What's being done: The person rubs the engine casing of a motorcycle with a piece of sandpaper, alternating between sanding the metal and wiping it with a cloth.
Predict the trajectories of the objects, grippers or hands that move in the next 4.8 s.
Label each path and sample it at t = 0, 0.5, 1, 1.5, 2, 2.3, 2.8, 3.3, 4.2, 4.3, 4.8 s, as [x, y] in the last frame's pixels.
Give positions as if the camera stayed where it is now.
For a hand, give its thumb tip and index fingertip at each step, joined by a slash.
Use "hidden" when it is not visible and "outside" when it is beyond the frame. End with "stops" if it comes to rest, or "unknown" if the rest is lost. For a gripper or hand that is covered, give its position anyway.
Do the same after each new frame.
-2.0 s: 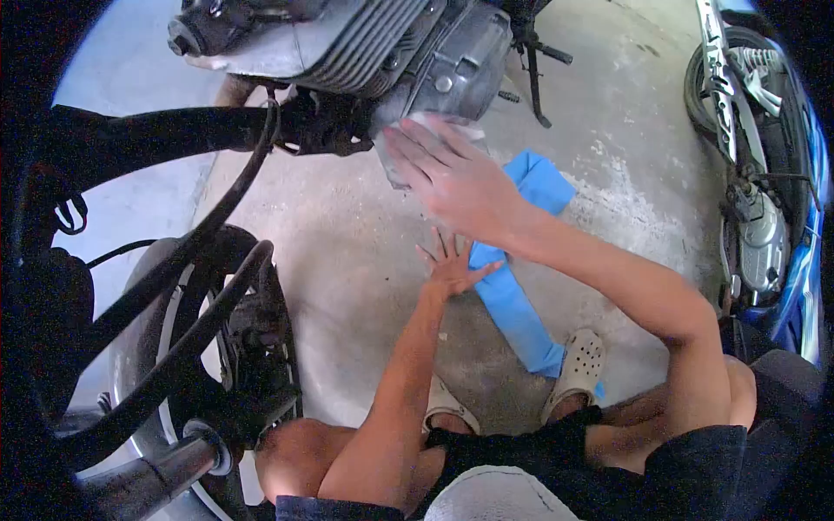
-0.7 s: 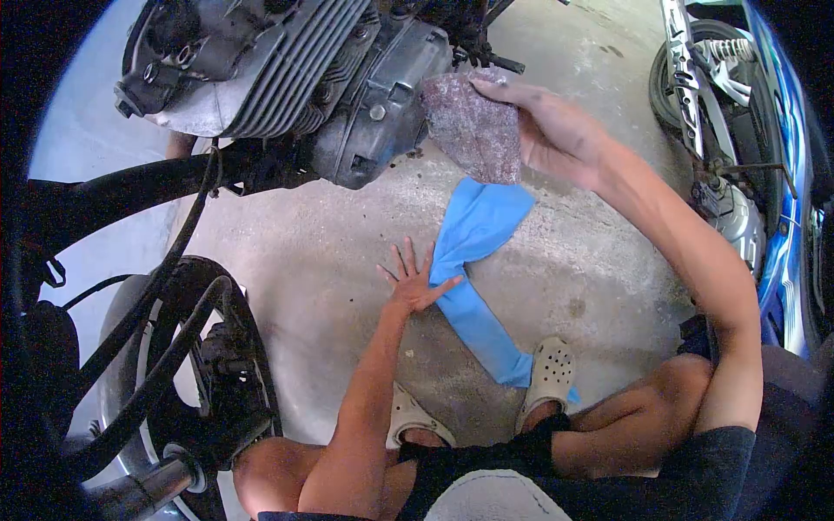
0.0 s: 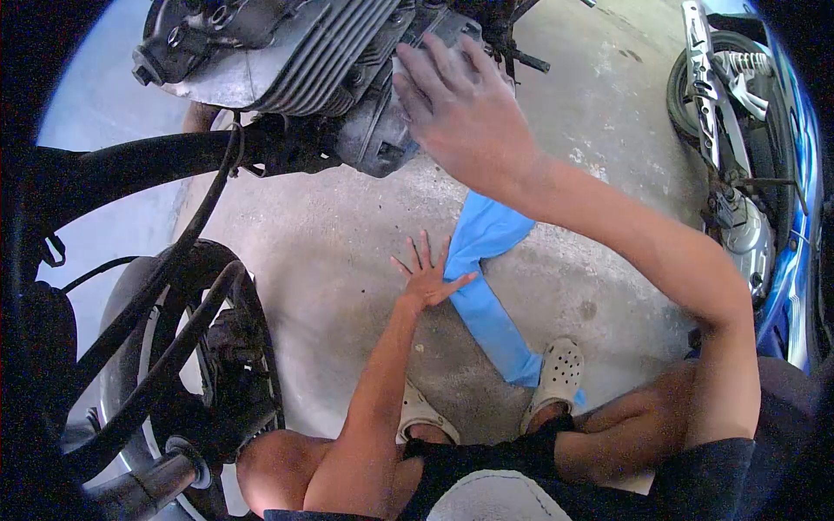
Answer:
grey-purple piece of sandpaper: [424, 78] [419, 88] [425, 97] [436, 86] [542, 138] [510, 160] [497, 105] [417, 69] [389, 129] [385, 129] [371, 134]
right hand: [426, 115]/[410, 77] [427, 108]/[416, 81] [440, 114]/[430, 101] [437, 97]/[434, 85] [538, 116]/[524, 121] [541, 137]/[518, 133] [469, 110]/[455, 62] [440, 112]/[421, 76] [403, 195]/[359, 148] [401, 191]/[354, 150] [386, 186]/[341, 156]

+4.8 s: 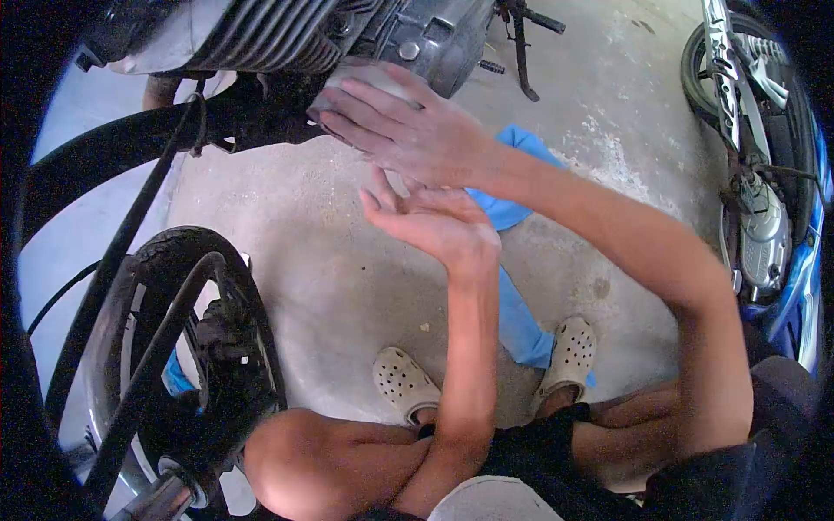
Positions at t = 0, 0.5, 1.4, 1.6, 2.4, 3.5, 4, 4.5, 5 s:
grey-purple piece of sandpaper: [365, 94] [397, 125] [416, 132] [416, 129] [407, 125] [456, 133] [367, 163] [410, 137] [387, 117]
left hand: [360, 199]/[379, 149] [263, 263]/[273, 210] [317, 205]/[327, 173] [318, 212]/[329, 180] [326, 205]/[340, 173] [329, 202]/[344, 172] [326, 213]/[341, 193] [323, 182]/[341, 169] [284, 216]/[291, 209]
right hand: [384, 154]/[329, 121] [340, 177]/[363, 117] [397, 177]/[389, 136] [404, 169]/[393, 128] [407, 170]/[385, 135] [439, 139]/[430, 102] [371, 146]/[380, 137] [448, 105]/[417, 105] [418, 101]/[405, 95]

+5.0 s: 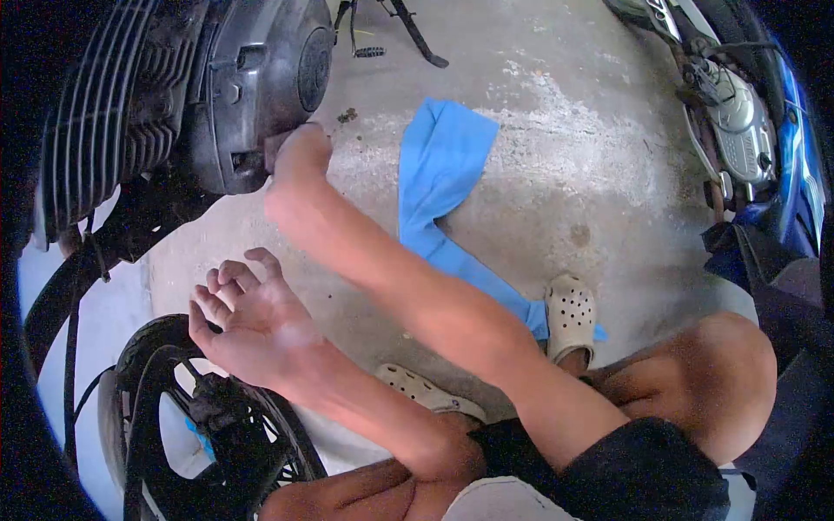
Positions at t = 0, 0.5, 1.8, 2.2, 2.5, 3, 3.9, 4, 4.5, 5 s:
grey-purple piece of sandpaper: [275, 151] [287, 116] hidden hidden hidden hidden [347, 47] [354, 43] [346, 58] [338, 72]
left hand: [197, 297]/[202, 287] [202, 281]/[205, 271] [229, 264]/[237, 256] [229, 270]/[242, 253] [234, 268]/[247, 251] [246, 267]/[261, 238] [319, 156]/[289, 156] [203, 209]/[200, 189] [158, 206]/[161, 212] [186, 173]/[186, 160]
right hand: [299, 122]/[284, 123] [357, 41]/[330, 60] [336, 16]/outside [313, 204]/[300, 228] [304, 214]/[300, 245] [240, 172]/[239, 155] [347, 19]/[347, 29] [362, 19]/[362, 28] [367, 40]/[353, 51] [353, 49]/[353, 57]

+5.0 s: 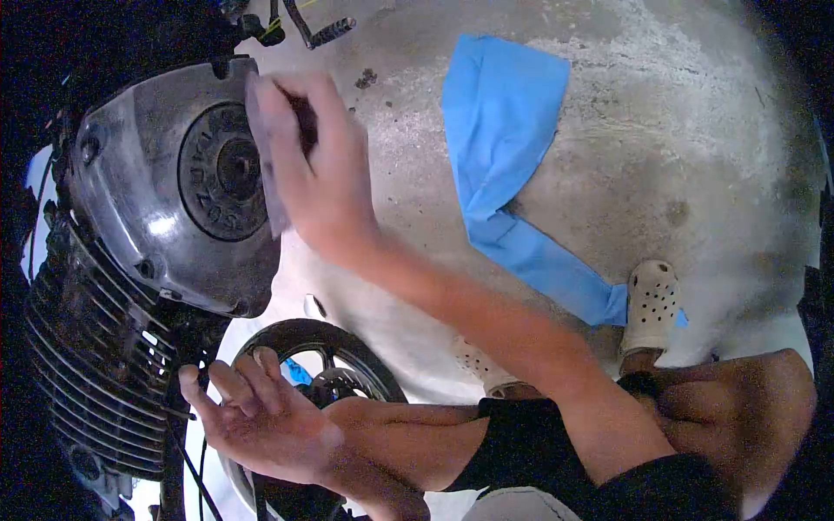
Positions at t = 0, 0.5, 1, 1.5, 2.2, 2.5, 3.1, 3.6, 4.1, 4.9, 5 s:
grey-purple piece of sandpaper: [265, 150] [202, 37] hidden hidden [244, 117] [273, 145] [225, 134] [227, 109] [232, 119] [219, 130] [216, 109]
left hand: [199, 386]/[189, 353] [198, 417]/[187, 381] [199, 428]/[185, 393] [186, 421]/[173, 389] [190, 414]/[180, 383] [206, 436]/[188, 405] [212, 461]/[189, 430] [208, 452]/[180, 401] [198, 457]/[180, 410] [212, 482]/[192, 434] [237, 499]/[206, 463]
right hand: [263, 102]/[277, 101] [155, 64]/[193, 40] [150, 56]/[178, 37] [156, 54]/[189, 30] [216, 53]/[250, 34] [236, 177]/[255, 121] [201, 238]/[226, 115] [164, 247]/[213, 103] [185, 234]/[234, 102] [184, 235]/[233, 95] [177, 202]/[240, 80]

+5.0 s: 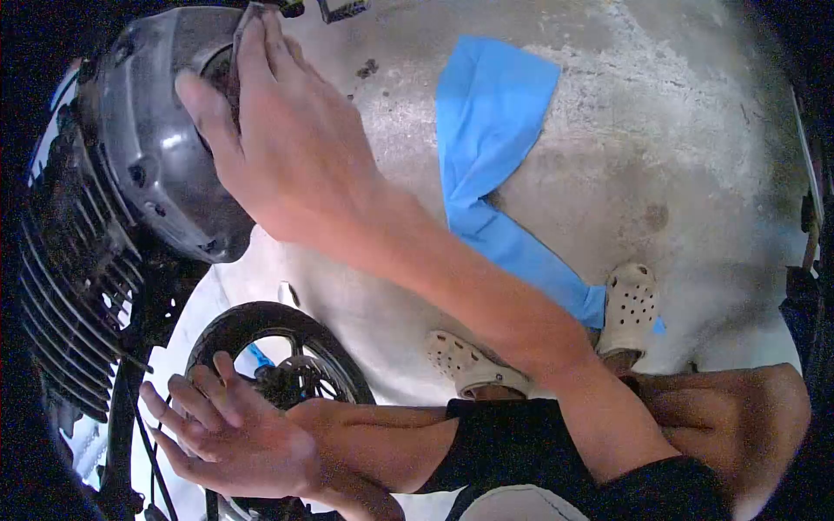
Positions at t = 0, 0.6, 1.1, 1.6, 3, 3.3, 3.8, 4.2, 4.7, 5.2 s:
grey-purple piece of sandpaper: [248, 39] [232, 58] [236, 59] [232, 60] [227, 59] [209, 59] [253, 27] [314, 55] [259, 77] [259, 53]
left hand: [179, 454]/[151, 404] [150, 432]/[145, 373] [195, 406]/[159, 387] [183, 428]/[154, 382] [193, 464]/[171, 415] [169, 444]/[156, 381] [165, 440]/[162, 383] [172, 471]/[165, 418] [176, 477]/[166, 424] [161, 442]/[154, 377]
right hand: [192, 106]/[272, 24] [168, 156]/[247, 40] [166, 192]/[240, 56] [155, 236]/[225, 46] [232, 110]/[228, 58] [220, 132]/[207, 92] [253, 48]/[261, 30] [350, 9]/[323, 8] [241, 76]/[243, 44] [253, 101]/[236, 55]

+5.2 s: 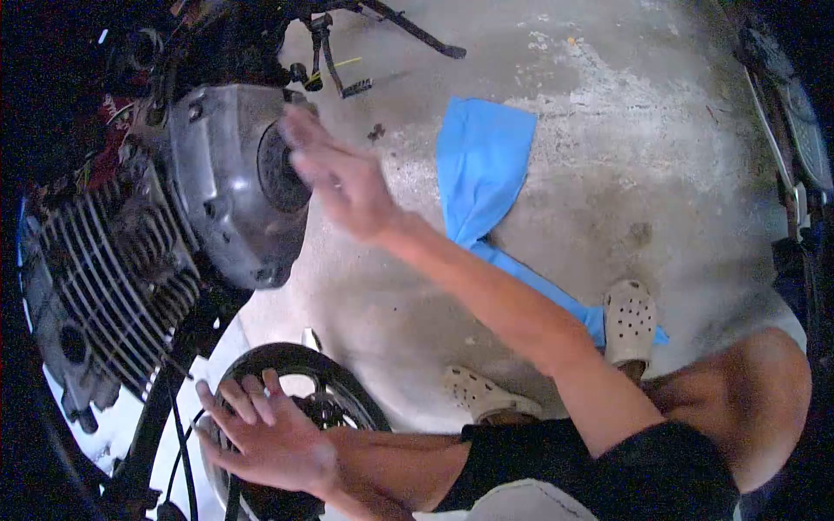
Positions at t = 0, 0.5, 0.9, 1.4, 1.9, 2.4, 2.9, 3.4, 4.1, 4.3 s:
grey-purple piece of sandpaper: [300, 128] [303, 125] [285, 116] [275, 112] [280, 118] [275, 121] [279, 120] [284, 122] [303, 114] [288, 107]
left hand: [197, 427]/[199, 373] [197, 389]/[203, 343] [198, 348]/[211, 306] [209, 325]/[216, 286] [275, 245]/[234, 259] [272, 245]/[231, 268] [271, 237]/[235, 264] [267, 244]/[233, 269] stops
right hand: [297, 164]/[282, 127] [302, 163]/[291, 127] [286, 173]/[267, 132] [288, 174]/[269, 131] [288, 173]/[271, 134] [279, 172]/[261, 132] [283, 171]/[267, 131] [285, 170]/[269, 128] [303, 160]/[288, 118] [290, 168]/[269, 128]

